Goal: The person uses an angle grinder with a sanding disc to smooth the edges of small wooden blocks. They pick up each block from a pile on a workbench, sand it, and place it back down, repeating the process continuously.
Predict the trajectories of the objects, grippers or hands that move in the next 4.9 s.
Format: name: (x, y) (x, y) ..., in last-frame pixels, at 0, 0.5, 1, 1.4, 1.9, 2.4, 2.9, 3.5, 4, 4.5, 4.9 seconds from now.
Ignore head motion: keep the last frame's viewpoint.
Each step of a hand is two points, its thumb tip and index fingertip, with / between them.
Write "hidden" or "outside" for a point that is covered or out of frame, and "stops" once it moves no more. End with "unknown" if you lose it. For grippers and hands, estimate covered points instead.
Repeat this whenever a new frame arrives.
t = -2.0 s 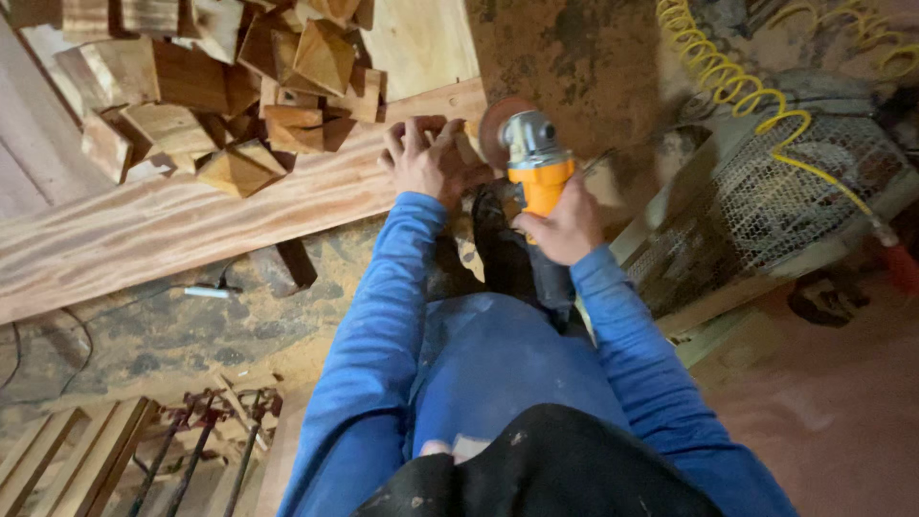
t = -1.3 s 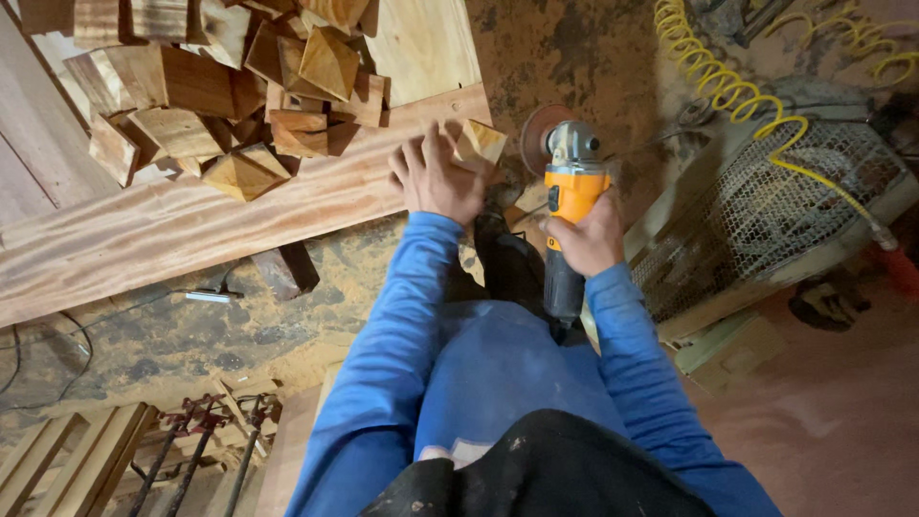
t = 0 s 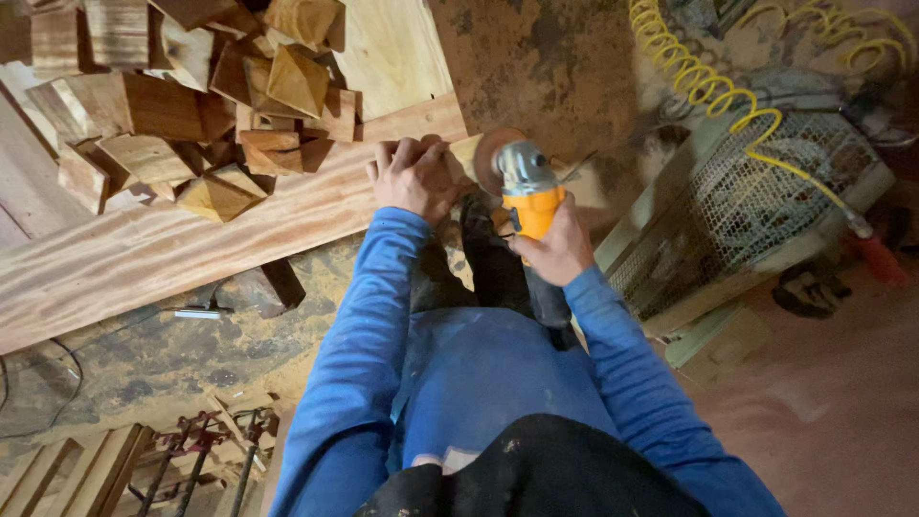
orange angle grinder: (533, 210) (534, 202) (558, 205) (556, 217) (547, 222) (544, 199) (548, 232) (563, 223) (550, 223) (545, 199) (560, 187)
left hand: (455, 187)/(446, 145) (452, 186)/(446, 147) (460, 186)/(444, 146) (468, 185)/(458, 142) (473, 184)/(463, 149) (464, 189)/(462, 158) (460, 186)/(461, 154) (469, 178)/(442, 144) (467, 191)/(472, 151) (468, 192)/(472, 156) (448, 189)/(473, 157)
right hand: (518, 240)/(549, 200) (519, 230)/(552, 190) (541, 228)/(556, 192) (553, 232)/(540, 216) (552, 231)/(532, 240) (546, 206)/(530, 207) (545, 240)/(531, 245) (562, 230)/(545, 230) (553, 229)/(534, 237) (544, 206)/(528, 212) (563, 194)/(542, 188)

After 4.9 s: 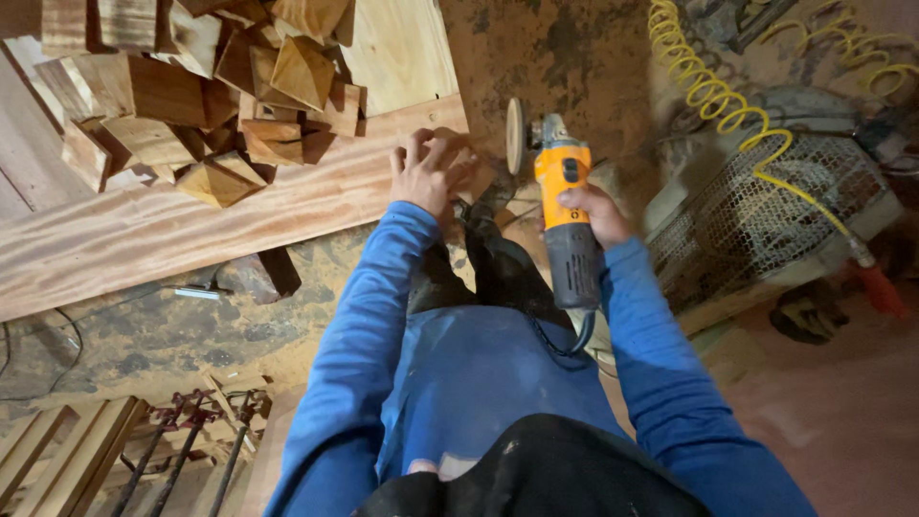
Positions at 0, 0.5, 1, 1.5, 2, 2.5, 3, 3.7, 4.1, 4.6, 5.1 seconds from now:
orange angle grinder: (564, 191) (558, 224) (552, 225) (544, 206) (562, 181) (553, 220) (546, 224) (562, 186) (601, 186) (578, 196) (526, 274)
small pyramid-shaped wooden block: (477, 167) (471, 172) (475, 164) (474, 166) (452, 161) (468, 167) (470, 171) (467, 167) (440, 157) hidden hidden
left hand: (450, 186)/(477, 156) (474, 183)/(454, 150) (461, 188)/(463, 149) (458, 190)/(462, 150) (453, 179)/(462, 129) (464, 191)/(458, 147) (462, 194)/(463, 160) (454, 183)/(464, 153) (433, 166)/(421, 140) (182, 3)/(176, 16) (118, 79)/(82, 49)
right hand: (567, 198)/(546, 191) (560, 230)/(541, 236) (552, 233)/(534, 243) (543, 213)/(527, 221) (563, 188)/(543, 185) (553, 226)/(536, 234) (547, 230)/(532, 233) (560, 194)/(543, 189) (604, 202)/(580, 169) (583, 227)/(563, 181) (516, 308)/(519, 245)

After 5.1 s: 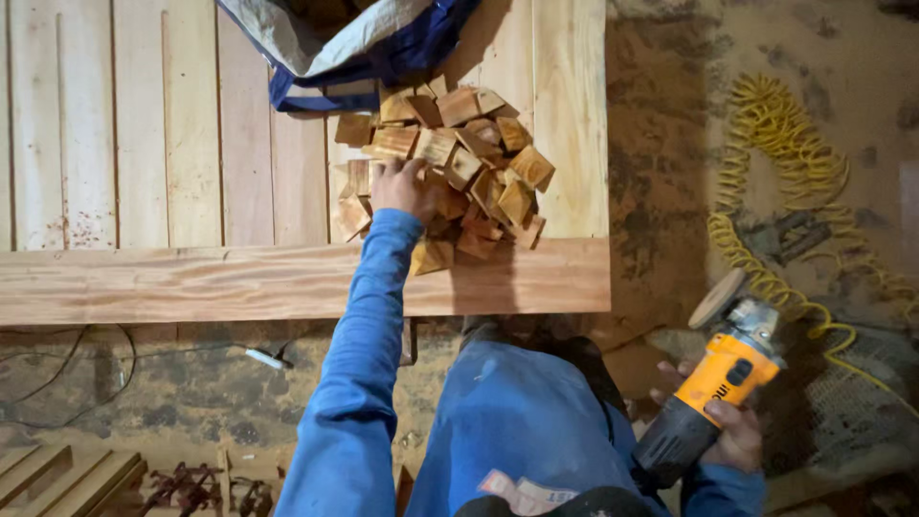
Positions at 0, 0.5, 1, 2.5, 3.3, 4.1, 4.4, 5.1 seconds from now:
orange angle grinder: (721, 382) (739, 418) (773, 357) (683, 317) (688, 311) (703, 332) (704, 332) (676, 314)
small pyramid-shaped wooden block: (431, 191) (466, 192) (600, 255) (616, 273) (618, 275) (600, 269) (597, 264) (610, 275)
left hand: (435, 184)/(422, 163) (465, 202)/(462, 190) (606, 286)/(616, 266) (615, 293)/(623, 254) (616, 294)/(625, 254) (582, 271)/(595, 237) (623, 290)/(586, 263) (616, 293)/(618, 255)
right hand: (714, 408)/(709, 359) (721, 432)/(712, 395) (760, 369)/(754, 336) (663, 336)/(687, 310) (663, 325)/(687, 302) (678, 345)/(705, 326) (678, 347)/(695, 332) (659, 334)/(689, 313)

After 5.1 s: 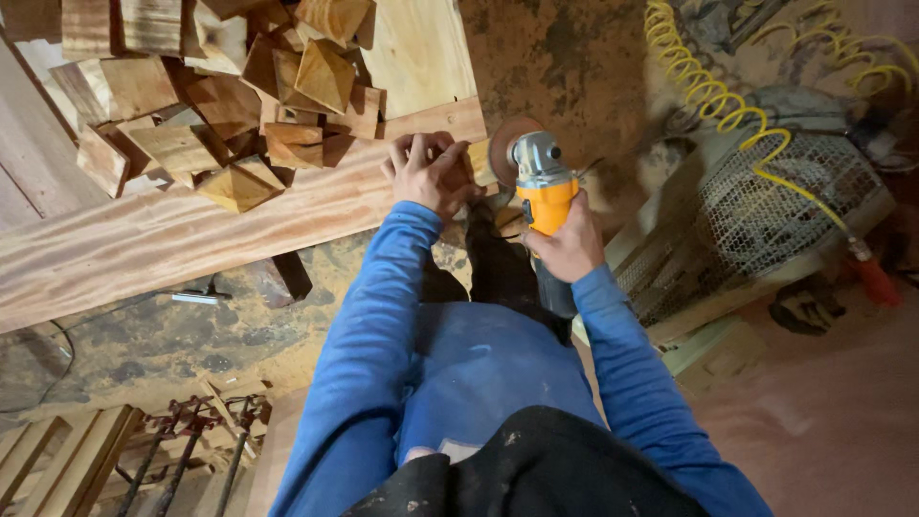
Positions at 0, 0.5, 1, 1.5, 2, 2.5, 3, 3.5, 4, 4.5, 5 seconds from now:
orange angle grinder: (547, 204) (546, 209) (557, 211) (572, 204) (576, 216) (550, 208) (554, 203) (555, 197) (552, 214) (536, 205) (579, 201)
left hand: (476, 193)/(464, 144) (478, 195)/(465, 146) (481, 194)/(463, 146) (451, 172)/(459, 134) (488, 190)/(459, 154) (479, 201)/(465, 147) (475, 199)/(466, 147) (477, 199)/(467, 149) (477, 200)/(466, 147) (475, 198)/(466, 147) (472, 174)/(425, 130)
right hand: (529, 234)/(564, 198) (528, 239)/(567, 199) (535, 239)/(568, 201) (549, 227)/(578, 198) (551, 237)/(581, 205) (529, 234)/(562, 198) (533, 230)/(562, 189) (533, 221)/(565, 185) (533, 241)/(567, 205) (520, 233)/(553, 193) (553, 225)/(575, 196)

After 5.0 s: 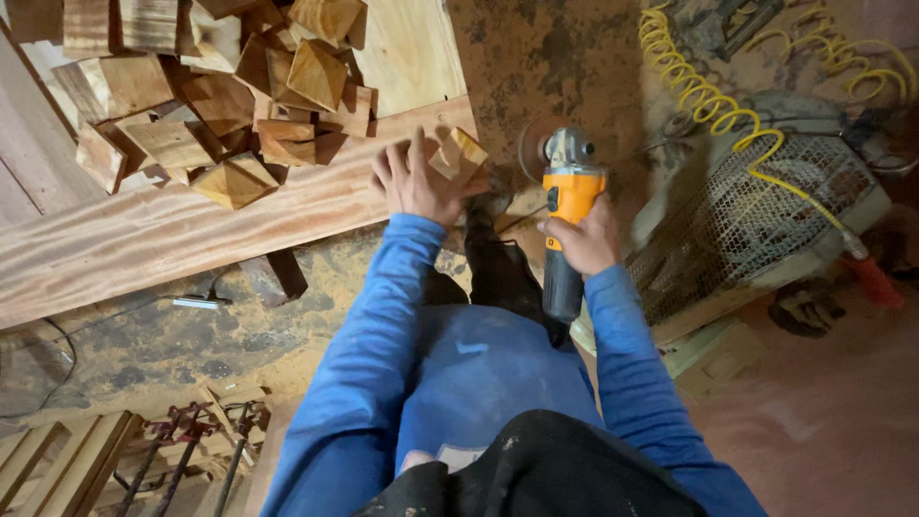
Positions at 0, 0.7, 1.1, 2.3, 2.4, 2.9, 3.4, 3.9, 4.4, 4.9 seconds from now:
orange angle grinder: (572, 200) (535, 200) (551, 197) (555, 191) (562, 195) (570, 205) (552, 206) (552, 195) (549, 176) (572, 190)
left hand: (465, 172)/(418, 129) (469, 190)/(453, 142) (457, 182)/(456, 141) (477, 190)/(454, 143) (478, 191)/(457, 139) (474, 179)/(460, 142) (461, 180)/(463, 141) (474, 184)/(458, 147) (475, 191)/(462, 152) (484, 177)/(444, 157)
right hand: (547, 223)/(568, 194) (516, 231)/(546, 193) (529, 223)/(560, 182) (532, 216)/(557, 183) (541, 217)/(555, 186) (569, 213)/(554, 208) (560, 212)/(539, 216) (552, 203)/(537, 214) (552, 183)/(535, 196) (573, 200)/(554, 202)

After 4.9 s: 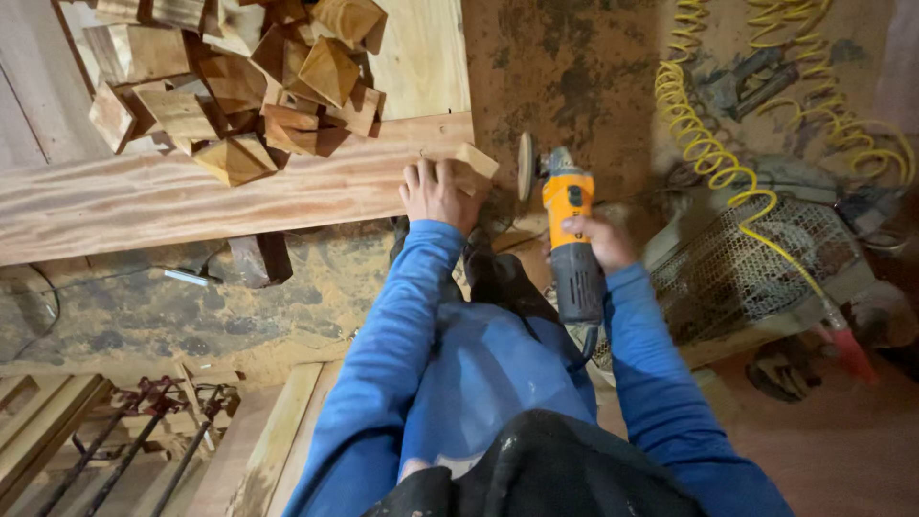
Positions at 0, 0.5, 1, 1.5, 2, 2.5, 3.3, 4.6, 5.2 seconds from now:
orange angle grinder: (570, 214) (550, 226) (549, 207) (560, 188) (554, 216) (548, 217) (571, 205) (545, 213) (554, 201)
small pyramid-shaped wooden block: (474, 168) (482, 167) (483, 169) (464, 162) (475, 167) (478, 172) (456, 169) (477, 175) (441, 173)
left hand: (485, 188)/(448, 162) (468, 194)/(472, 163) (478, 195)/(473, 170) (456, 205)/(468, 156) (468, 197)/(460, 160) (467, 201)/(462, 167) (453, 192)/(452, 142) (462, 201)/(465, 173) (434, 191)/(450, 146)
right hand: (570, 224)/(551, 223) (551, 234)/(536, 240) (547, 215)/(529, 218) (560, 195)/(544, 203) (554, 225)/(540, 226) (546, 225)/(534, 229) (572, 214)/(553, 218) (545, 221)/(529, 227) (555, 211)/(539, 219)

